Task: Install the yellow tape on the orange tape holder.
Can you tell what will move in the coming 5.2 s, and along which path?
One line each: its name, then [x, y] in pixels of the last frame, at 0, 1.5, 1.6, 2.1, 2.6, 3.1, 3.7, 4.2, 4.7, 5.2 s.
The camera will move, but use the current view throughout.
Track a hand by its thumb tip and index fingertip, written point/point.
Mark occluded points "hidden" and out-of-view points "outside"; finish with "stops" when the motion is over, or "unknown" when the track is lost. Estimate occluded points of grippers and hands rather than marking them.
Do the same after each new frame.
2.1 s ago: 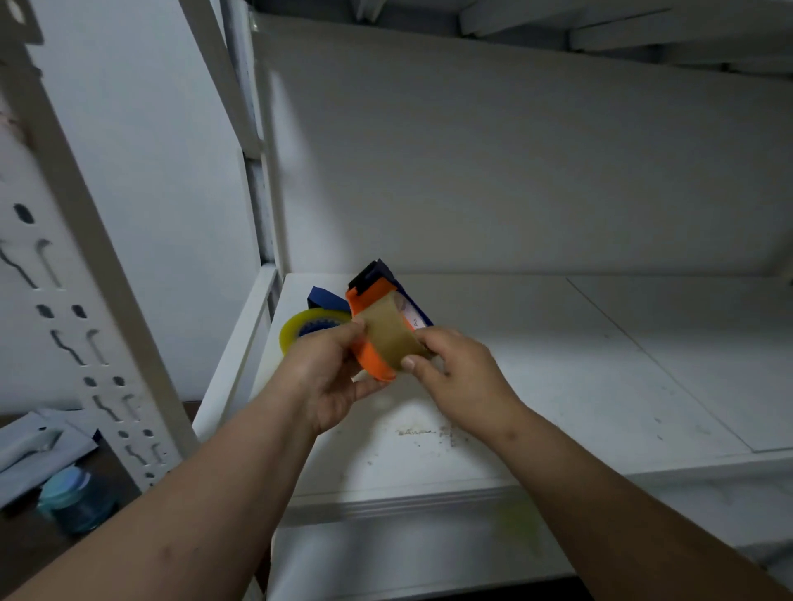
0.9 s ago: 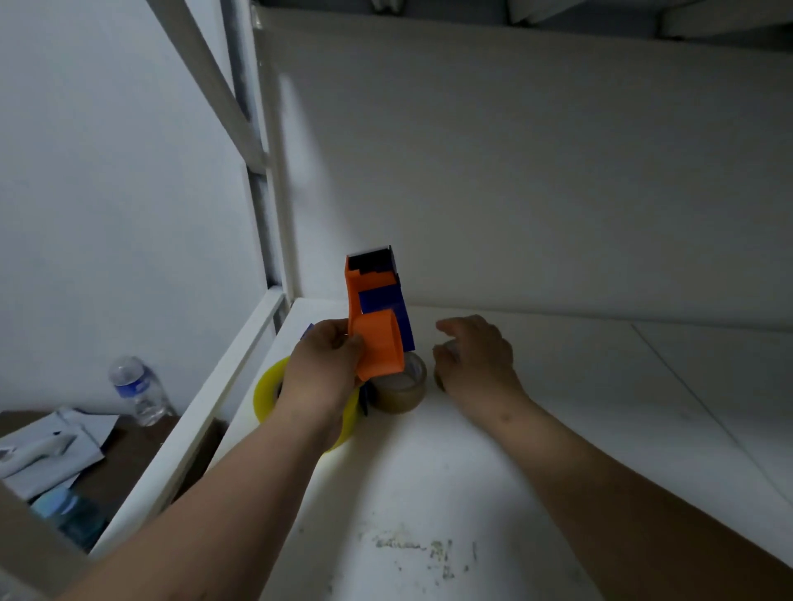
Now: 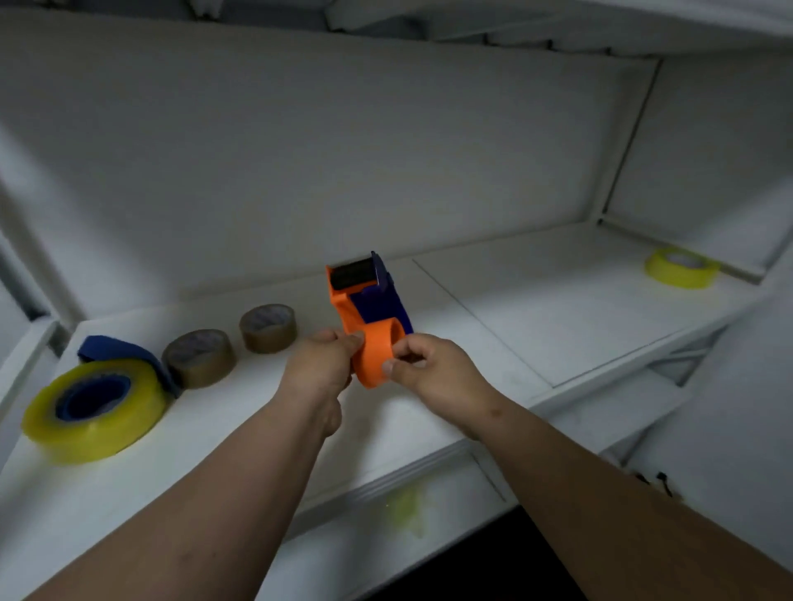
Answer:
orange and blue tape dispenser: [369, 320] [648, 260] [643, 259] [625, 250] [613, 243] [648, 262] [523, 266] [439, 269] [346, 302] [264, 310]
yellow tape roll: [682, 268] [682, 268] [683, 265] [671, 268] [659, 246] [659, 268] [535, 303] [443, 319] [357, 357] [275, 381]
left hand: [360, 331]/[361, 343] [642, 264]/[639, 264] [637, 263]/[634, 261] [620, 254]/[616, 253] [614, 248]/[608, 248] [641, 263]/[648, 265] [521, 287]/[527, 286] [465, 289]/[453, 295] [361, 330]/[369, 333] [256, 326]/[274, 346]
right hand: [382, 360]/[386, 358] [705, 278]/[694, 269] [698, 275]/[690, 258] [679, 269]/[676, 260] [704, 232]/[688, 234] [711, 257]/[695, 257] [579, 293]/[562, 298] [470, 297]/[457, 310] [374, 318]/[381, 336] [286, 314]/[297, 317]

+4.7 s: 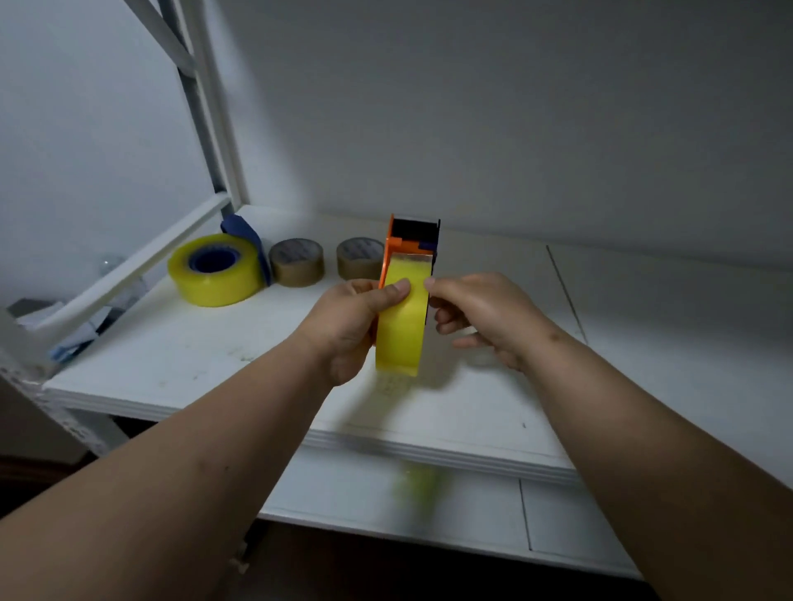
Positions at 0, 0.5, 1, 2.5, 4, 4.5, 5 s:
orange and blue tape dispenser: [404, 253] [325, 231] [288, 217] [256, 251] [220, 246] [225, 245] [228, 246]
yellow tape roll: [404, 316] [305, 297] [276, 283] [237, 304] [209, 297] stops
left hand: [405, 287]/[418, 295] [306, 242]/[328, 270] [287, 268]/[286, 268] [254, 301]/[264, 293] [227, 281]/[236, 248] [226, 260]/[239, 248] [237, 258]/[236, 261]
right hand: [423, 280]/[429, 303] [345, 243]/[356, 251] [314, 231]/[327, 236] [277, 251]/[285, 247] [249, 233]/[251, 240] [230, 218]/[240, 226] [224, 236]/[232, 229]

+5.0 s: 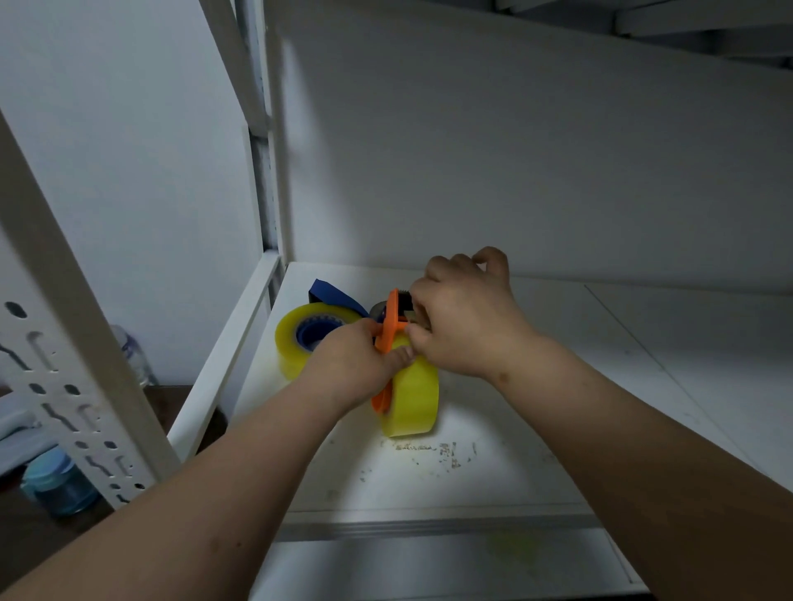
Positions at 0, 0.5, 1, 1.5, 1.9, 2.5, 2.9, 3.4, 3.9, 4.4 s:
orange and blue tape dispenser: [390, 327] [385, 327] [383, 326] [387, 318] [402, 317] [398, 315] [405, 315] [401, 320] [406, 327] [409, 355]
yellow tape roll: [411, 385] [407, 385] [403, 381] [400, 376] [402, 378] [404, 372] [407, 371] [402, 373] [403, 375] [402, 399]
left hand: [415, 342]/[391, 341] [414, 346]/[387, 342] [400, 331]/[385, 339] [407, 332]/[393, 336] [419, 365]/[411, 344] [420, 344]/[402, 330] [421, 339]/[396, 325] [416, 375]/[397, 330] [412, 354]/[400, 335] [409, 389]/[394, 351]
right hand: [414, 322]/[430, 316] [415, 323]/[414, 307] [404, 299]/[412, 292] [404, 277]/[401, 269] [404, 266]/[420, 270] [400, 267]/[411, 269] [426, 267]/[442, 269] [421, 254]/[439, 258] [423, 235]/[440, 241] [415, 279]/[426, 278]

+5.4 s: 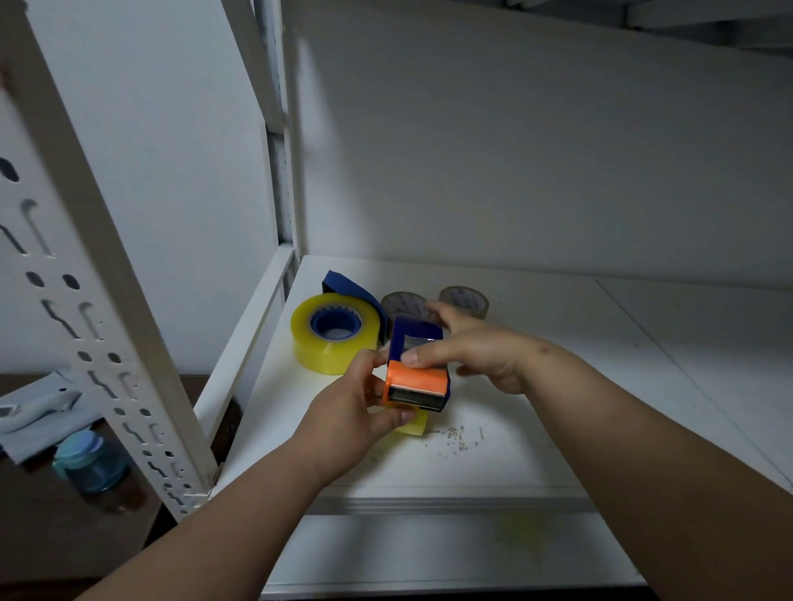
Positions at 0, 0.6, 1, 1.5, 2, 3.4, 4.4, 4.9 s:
orange and blue tape dispenser: [416, 369] [418, 371] [415, 373] [418, 377] [423, 365] [409, 315] [446, 359] [451, 321]
yellow tape roll: [413, 420] [411, 424] [406, 424] [411, 430] [413, 412] [418, 379] [446, 384] [446, 339]
left hand: [415, 415]/[400, 364] [417, 417]/[399, 364] [386, 353]/[398, 361] [406, 348]/[401, 357] [417, 327]/[405, 347] [407, 319]/[408, 340] [430, 416]/[417, 355] [431, 361]/[432, 324]
right hand: [404, 359]/[415, 303] [443, 371]/[419, 321] [420, 376]/[419, 317] [420, 340]/[418, 318] [426, 338]/[422, 305] [416, 355]/[413, 339] [440, 418]/[441, 390] [430, 358]/[436, 338]

